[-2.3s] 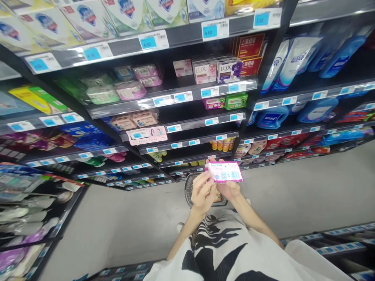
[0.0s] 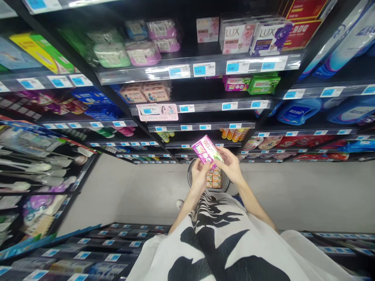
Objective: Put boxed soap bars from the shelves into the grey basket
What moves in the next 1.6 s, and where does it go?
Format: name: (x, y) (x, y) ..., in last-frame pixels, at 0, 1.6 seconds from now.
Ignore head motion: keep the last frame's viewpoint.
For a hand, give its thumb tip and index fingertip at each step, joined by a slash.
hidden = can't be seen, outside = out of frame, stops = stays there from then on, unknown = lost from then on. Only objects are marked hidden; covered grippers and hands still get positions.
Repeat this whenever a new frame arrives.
pink boxed soap bar: (207, 151) (204, 123)
left hand: (210, 161)/(207, 157) (197, 175)/(201, 172)
right hand: (214, 161)/(215, 147) (207, 128)/(206, 118)

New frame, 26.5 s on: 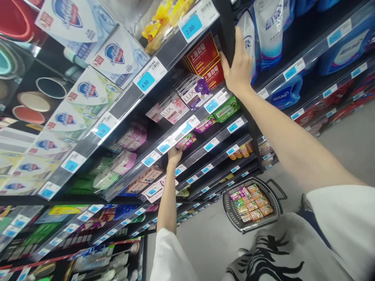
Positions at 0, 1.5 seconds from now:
left hand: (185, 145)/(181, 140) (197, 133)/(191, 129)

